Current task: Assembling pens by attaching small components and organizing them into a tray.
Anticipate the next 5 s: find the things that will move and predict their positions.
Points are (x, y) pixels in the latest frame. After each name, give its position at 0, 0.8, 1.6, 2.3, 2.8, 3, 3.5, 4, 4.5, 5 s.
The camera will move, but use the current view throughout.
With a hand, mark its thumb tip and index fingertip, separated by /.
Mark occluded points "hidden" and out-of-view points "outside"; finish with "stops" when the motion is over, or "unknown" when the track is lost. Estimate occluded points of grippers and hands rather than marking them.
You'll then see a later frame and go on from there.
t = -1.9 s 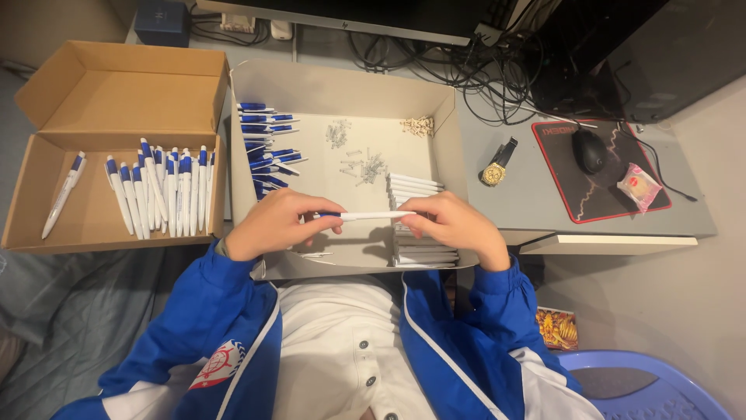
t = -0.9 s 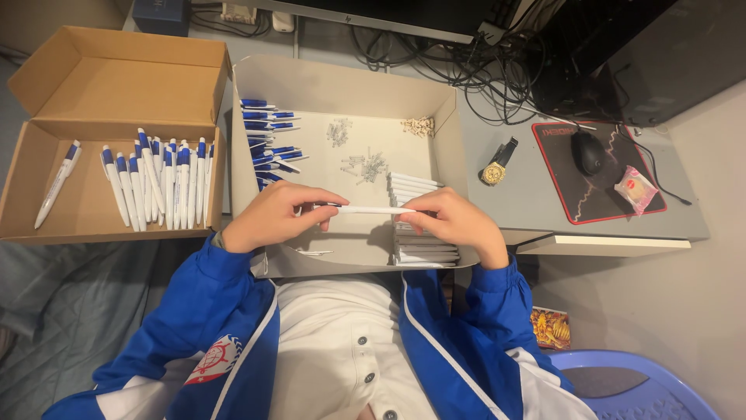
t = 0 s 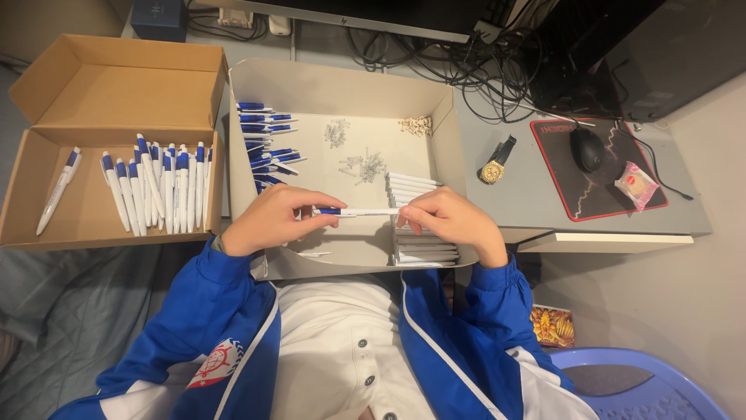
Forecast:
right hand: (399, 208)/(417, 234) (401, 214)/(394, 211) (398, 213)/(407, 229) (399, 205)/(417, 232) (398, 213)/(399, 221) (398, 214)/(399, 222) (399, 214)/(402, 224) (399, 214)/(414, 231) stops

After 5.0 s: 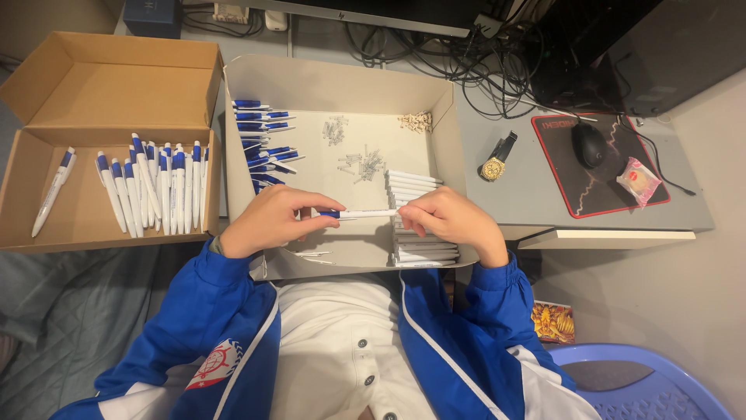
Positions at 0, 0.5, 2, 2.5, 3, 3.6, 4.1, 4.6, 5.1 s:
right hand: (400, 209)/(408, 231) (403, 202)/(403, 219) (401, 211)/(409, 224) (399, 210)/(412, 229) (401, 207)/(406, 229) (404, 208)/(396, 216) (403, 210)/(396, 216) (401, 212)/(414, 227) (402, 213)/(408, 230)

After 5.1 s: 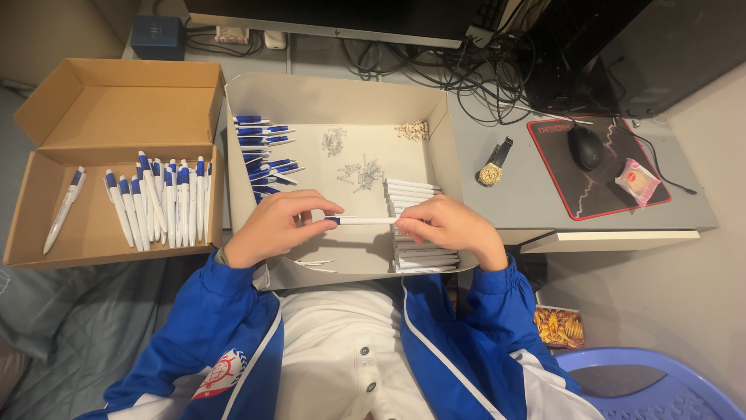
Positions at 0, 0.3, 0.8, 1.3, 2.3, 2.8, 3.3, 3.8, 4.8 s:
white pen with blue grip: (362, 220) (363, 219) (363, 214) (364, 221) (365, 214) (365, 218) (370, 230) (372, 215) (173, 151)
left hand: (334, 223)/(340, 214) (333, 222)/(340, 211) (322, 228)/(337, 214) (320, 237)/(333, 226) (325, 225)/(337, 209) (324, 226)/(341, 213) (326, 248)/(340, 233) (329, 224)/(338, 208) (153, 113)/(149, 93)
right hand: (400, 220)/(406, 237) (399, 218)/(404, 236) (401, 204)/(404, 224) (399, 211)/(402, 227) (403, 211)/(404, 226) (404, 213)/(407, 230) (412, 225)/(396, 229) (412, 219)/(400, 225) (404, 221)/(402, 227)

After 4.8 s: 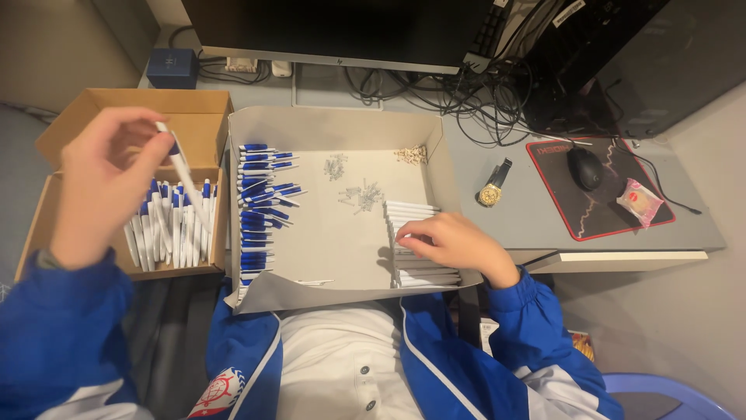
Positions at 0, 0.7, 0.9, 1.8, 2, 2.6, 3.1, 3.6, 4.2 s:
white pen with blue grip: (183, 174) (190, 206) hidden hidden hidden hidden hidden hidden hidden
thin white ink refill: hidden hidden hidden (315, 282) (315, 282) hidden hidden (381, 239) (398, 235)
left hand: (166, 138)/(164, 121) (189, 174)/(180, 175) (199, 174)/(190, 169) (318, 267)/(317, 262) (314, 284)/(313, 280) (314, 284)/(312, 286) (343, 255)/(342, 252) (374, 242)/(376, 239) (353, 195)/(358, 185)

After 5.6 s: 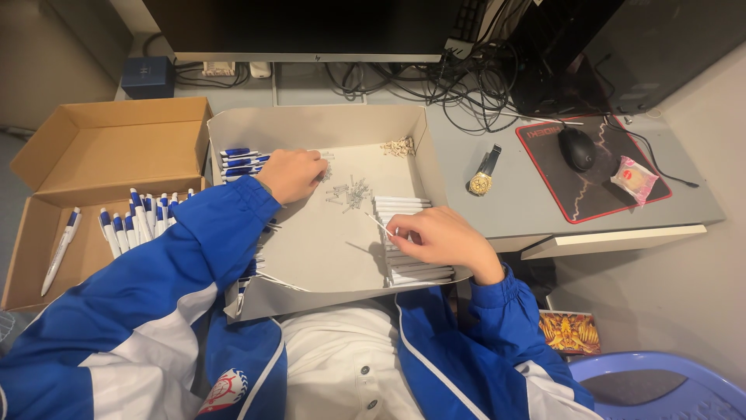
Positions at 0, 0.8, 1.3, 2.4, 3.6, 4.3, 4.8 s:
small metal spring: hidden hidden hidden hidden (325, 155) (320, 157) (351, 180)
left hand: (314, 182)/(317, 178) (313, 180)/(317, 177) (313, 181)/(319, 172) (312, 175)/(321, 168) (311, 166)/(319, 158) (315, 158)/(316, 158) (347, 181)/(345, 180)

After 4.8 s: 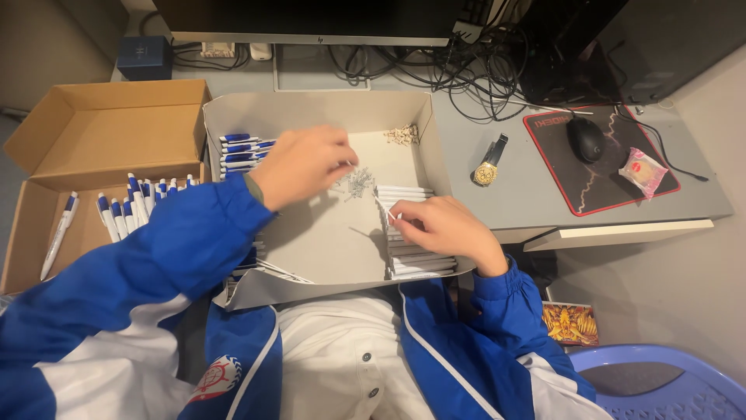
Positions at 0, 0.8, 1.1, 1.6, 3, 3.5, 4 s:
thin white ink refill: (389, 213) (385, 209) (384, 209) (383, 210) (341, 241) stops
small metal spring: (353, 167) (372, 196) (371, 195) (373, 201) hidden hidden hidden
left hand: (350, 168)/(347, 167) (361, 194)/(357, 199) (361, 190)/(357, 195) (362, 194)/(358, 200) (344, 230)/(339, 235) (344, 230)/(345, 233) (345, 230)/(347, 234)
right hand: (401, 222)/(400, 227) (398, 219)/(397, 226) (398, 219)/(394, 225) (398, 220)/(392, 225) (395, 216)/(388, 218) (404, 178)/(398, 171) (405, 187)/(400, 185)

